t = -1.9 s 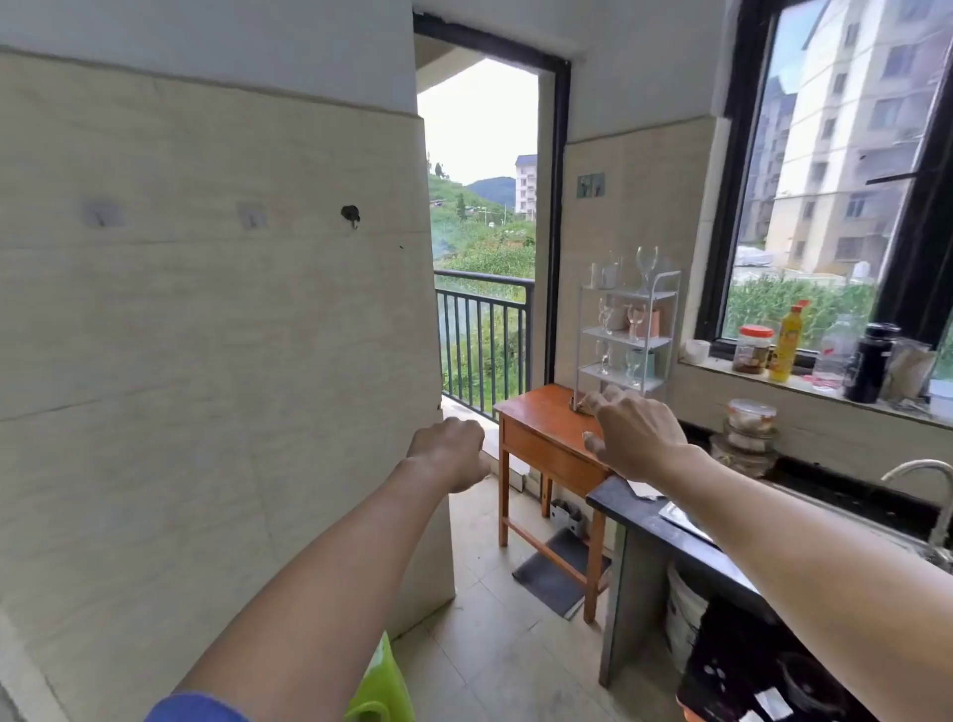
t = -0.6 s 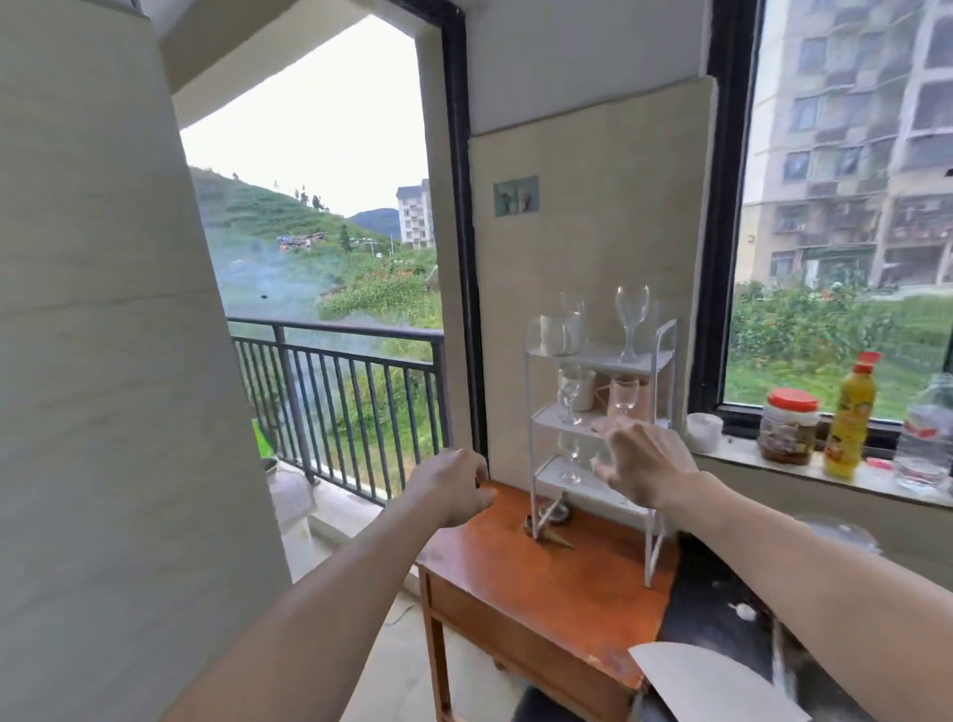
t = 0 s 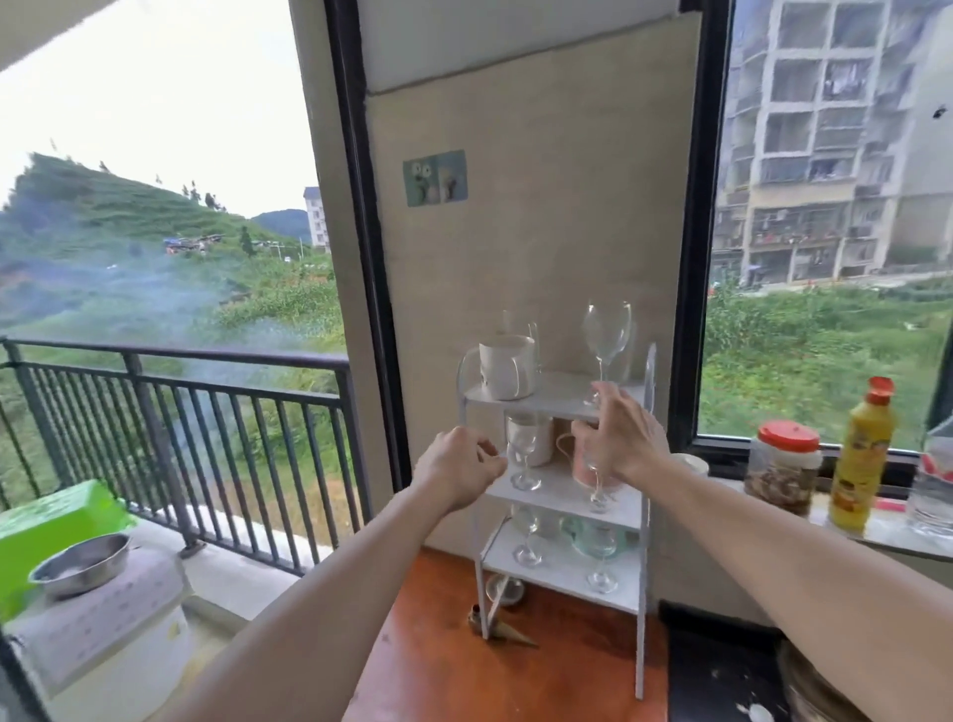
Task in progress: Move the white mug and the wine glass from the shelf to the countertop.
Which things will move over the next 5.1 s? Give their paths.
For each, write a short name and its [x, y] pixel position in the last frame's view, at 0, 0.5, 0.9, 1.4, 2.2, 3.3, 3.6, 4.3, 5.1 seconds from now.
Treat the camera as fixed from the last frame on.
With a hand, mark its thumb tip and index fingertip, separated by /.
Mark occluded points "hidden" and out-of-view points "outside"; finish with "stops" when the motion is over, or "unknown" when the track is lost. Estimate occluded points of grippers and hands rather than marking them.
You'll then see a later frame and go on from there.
white ceramic mug: [508, 368] [503, 351] [500, 351] [546, 370] hidden hidden hidden hidden hidden
large wine glass: [606, 342] [604, 338] [602, 344] [675, 410] hidden hidden hidden hidden hidden
left hand: [500, 460]/[497, 464] [524, 369]/[522, 368] [509, 352]/[513, 370] [533, 359]/[539, 391] unknown
right hand: [575, 419]/[596, 386] [585, 355]/[607, 358] [586, 361]/[602, 357] [647, 432]/[666, 418] unknown

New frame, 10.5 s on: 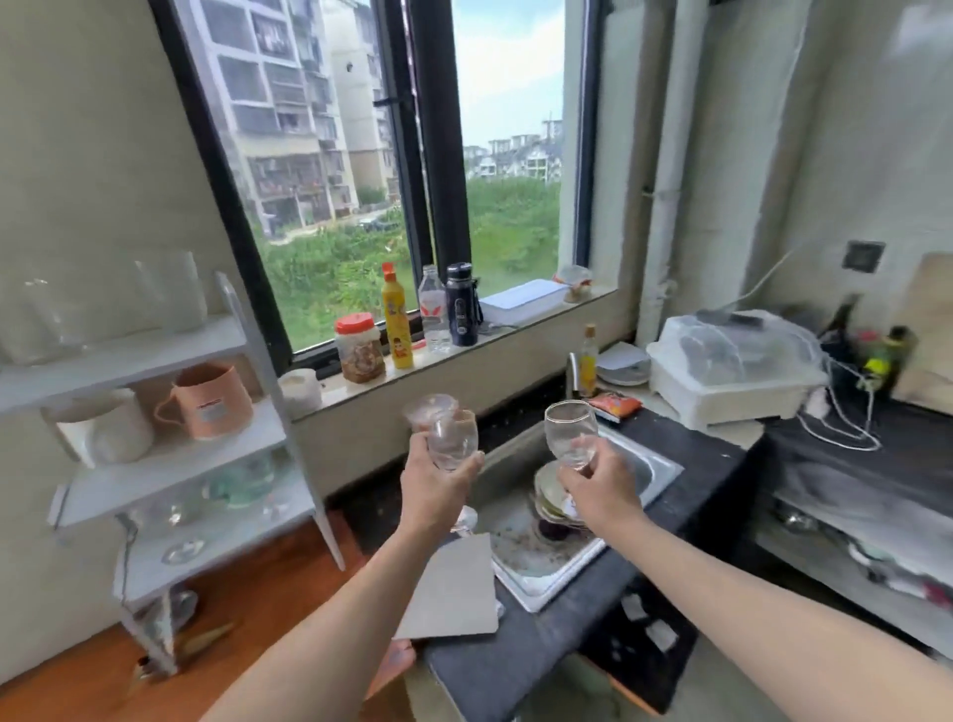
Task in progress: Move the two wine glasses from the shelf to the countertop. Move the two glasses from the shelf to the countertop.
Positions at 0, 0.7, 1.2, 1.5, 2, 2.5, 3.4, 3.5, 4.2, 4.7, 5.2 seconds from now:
small wine glass: [453, 454] [935, 421] outside outside outside outside outside outside outside hidden hidden
small wine glass: [572, 444] outside outside outside outside outside outside outside outside hidden hidden
left hand: [482, 456]/[452, 443] outside/[923, 424] outside outside outside outside outside outside outside outside outside
right hand: [559, 472]/[569, 449] outside outside outside outside outside outside outside outside outside outside/[941, 559]

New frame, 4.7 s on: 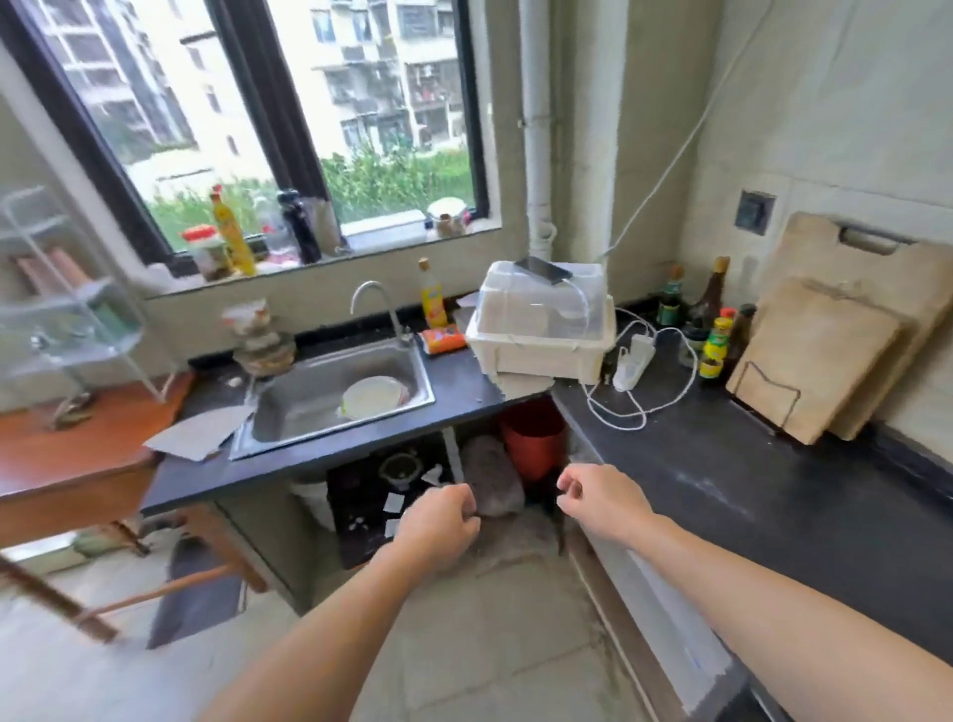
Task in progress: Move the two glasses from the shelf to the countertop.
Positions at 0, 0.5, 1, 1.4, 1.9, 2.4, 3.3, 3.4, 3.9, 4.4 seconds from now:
left hand: [474, 516]/[470, 514] [183, 536]/[180, 541] outside outside outside outside outside outside outside outside
right hand: [564, 496]/[557, 489] [260, 467]/[261, 459] [80, 432]/[83, 426] outside outside outside outside outside outside outside

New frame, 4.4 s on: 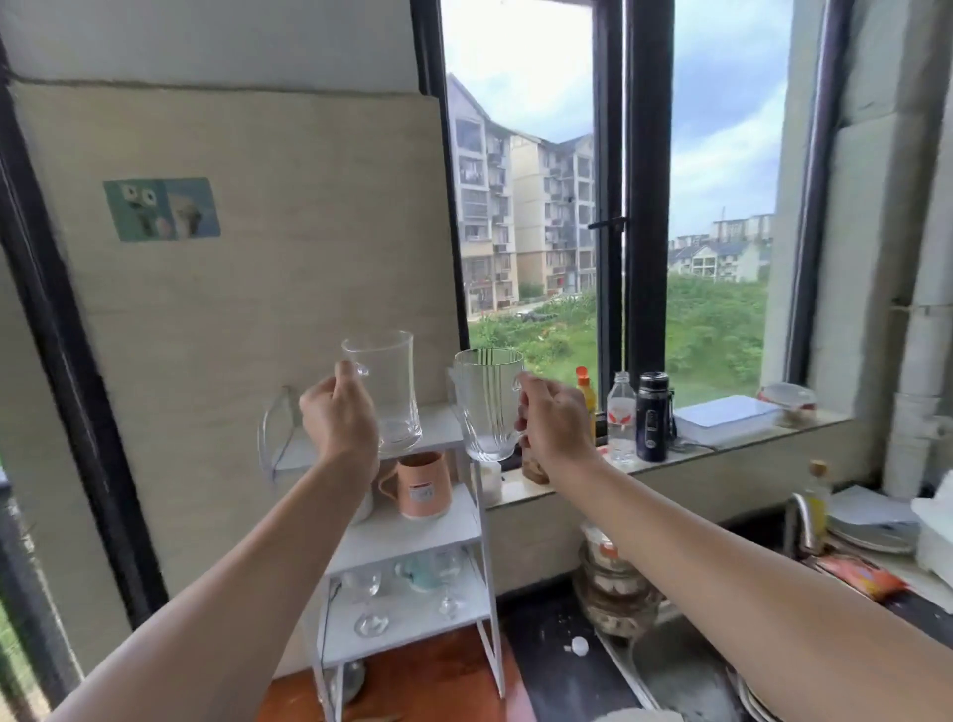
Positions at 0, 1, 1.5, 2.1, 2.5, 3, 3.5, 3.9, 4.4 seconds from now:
smooth clear glass mug: [383, 390] outside hidden hidden hidden hidden hidden hidden hidden
ribbed clear glass mug: [488, 402] outside hidden hidden hidden hidden hidden hidden hidden
left hand: [350, 371]/[353, 400] outside unknown
right hand: [522, 375]/[523, 408] outside unknown

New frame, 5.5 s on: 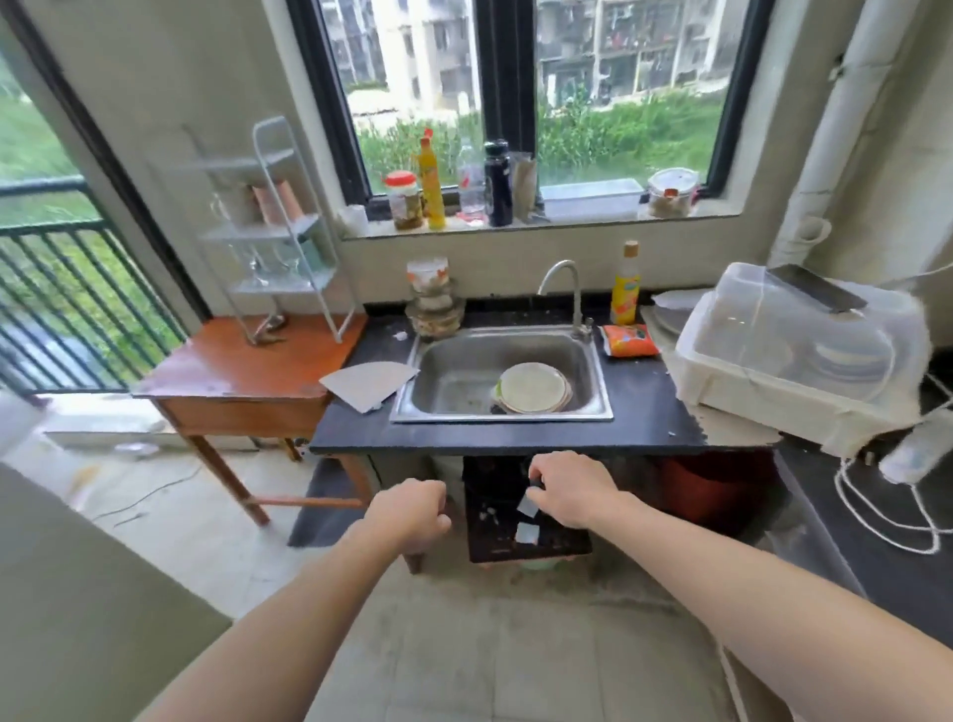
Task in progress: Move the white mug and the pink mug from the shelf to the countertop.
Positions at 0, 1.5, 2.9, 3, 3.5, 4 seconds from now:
white mug with handle: [235, 205] [235, 205] [234, 212] [232, 210] [221, 214] [219, 237]
pink mug: [277, 202] [277, 202] [275, 208] [277, 208] [262, 215] [259, 241]
left hand: [448, 516]/[440, 515] [176, 288]/[174, 291] [207, 204]/[215, 208] [208, 204]/[212, 207] [198, 209]/[197, 216] [180, 224]/[177, 233]
right hand: [527, 483]/[530, 474] [228, 258]/[235, 251] [226, 203]/[237, 199] [239, 206]/[243, 197] [243, 207]/[241, 219] [244, 219]/[234, 231]

